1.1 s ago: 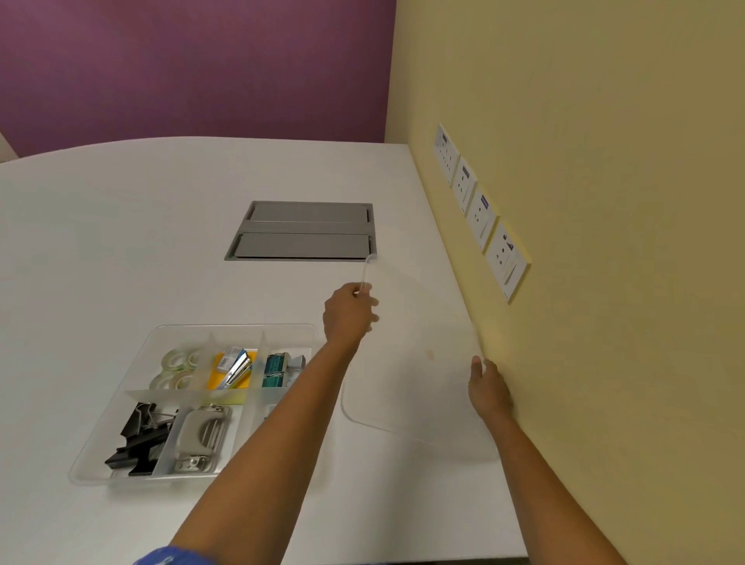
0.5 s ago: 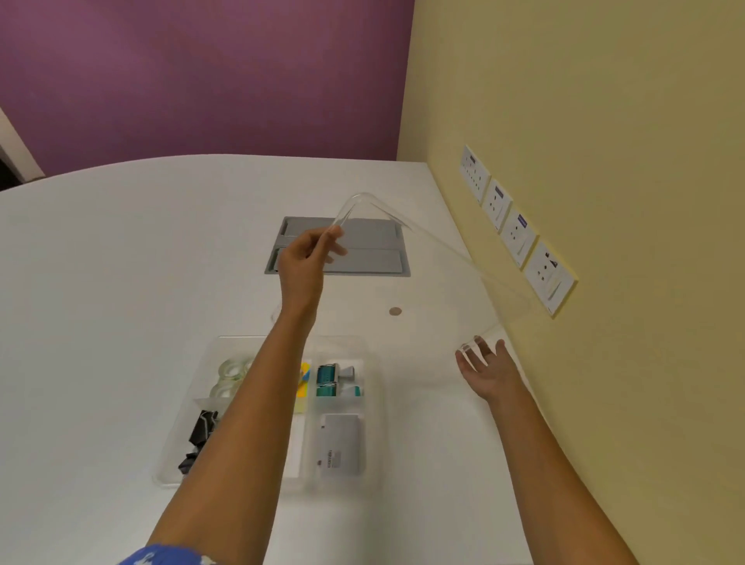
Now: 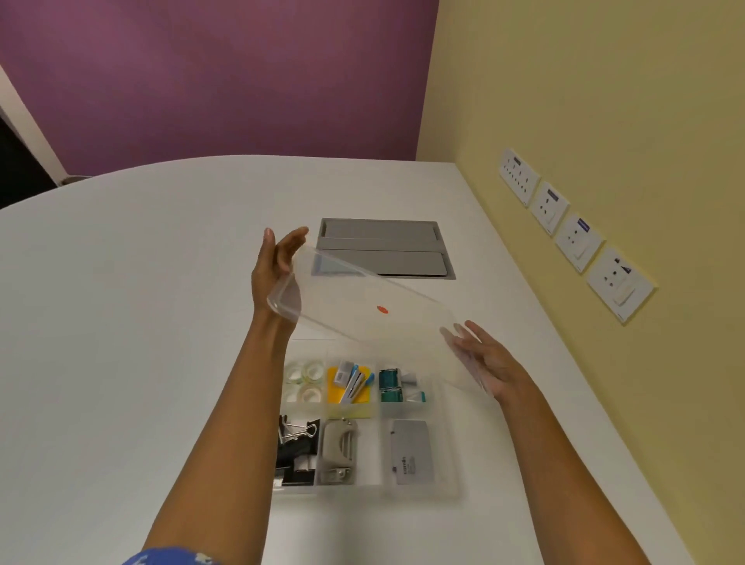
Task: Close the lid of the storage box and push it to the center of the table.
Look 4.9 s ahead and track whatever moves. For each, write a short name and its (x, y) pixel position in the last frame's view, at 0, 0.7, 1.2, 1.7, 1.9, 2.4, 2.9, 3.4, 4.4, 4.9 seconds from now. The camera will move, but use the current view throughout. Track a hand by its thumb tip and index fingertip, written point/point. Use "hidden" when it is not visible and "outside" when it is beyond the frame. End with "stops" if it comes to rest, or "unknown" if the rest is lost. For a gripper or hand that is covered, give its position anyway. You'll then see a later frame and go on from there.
clear plastic lid with red dot: (382, 315) (352, 420) (355, 415) (356, 414) (357, 416) (357, 416) (355, 414) (355, 411) (350, 408) (349, 408)
left hand: (269, 229)/(304, 248) (275, 339)/(285, 334) (284, 336)/(294, 335) (286, 333)/(288, 334) (287, 334)/(288, 340) (287, 334)/(297, 352) (287, 332)/(286, 341) (280, 357)/(275, 353) (273, 426)/(255, 406) (273, 428)/(255, 409)
right hand: (460, 341)/(464, 324) (434, 365)/(440, 358) (432, 364)/(440, 361) (430, 344)/(431, 364) (424, 344)/(433, 364) (427, 345)/(427, 358) (430, 343)/(432, 356) (431, 364)/(435, 376) (438, 428)/(433, 434) (438, 428)/(436, 432)

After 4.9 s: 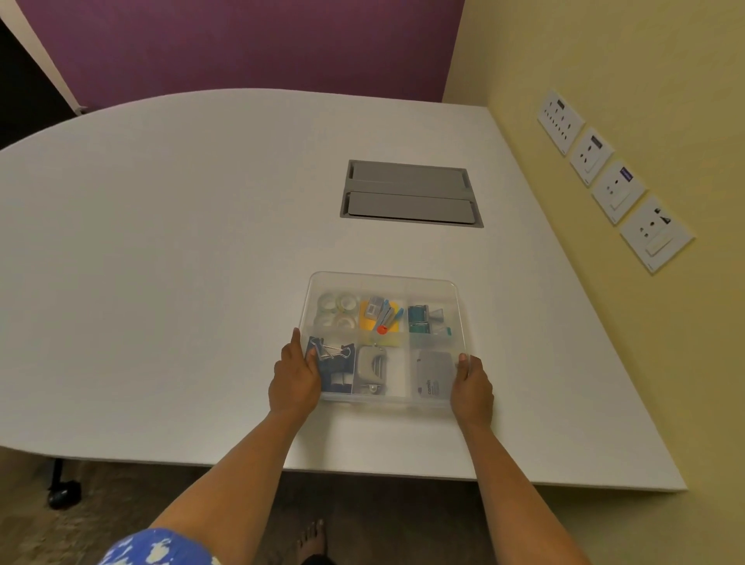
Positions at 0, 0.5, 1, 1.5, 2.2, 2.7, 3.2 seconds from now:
left hand: (315, 347)/(297, 331) (332, 326)/(324, 306) (352, 292)/(345, 268) (359, 287)/(353, 270) (315, 272)/(311, 280) (315, 271)/(321, 283) (317, 271)/(314, 275)
right hand: (464, 357)/(460, 362) (436, 330)/(451, 311) (416, 291)/(427, 274) (414, 297)/(421, 277) (451, 281)/(451, 294) (444, 283)/(449, 303) (451, 279)/(453, 288)

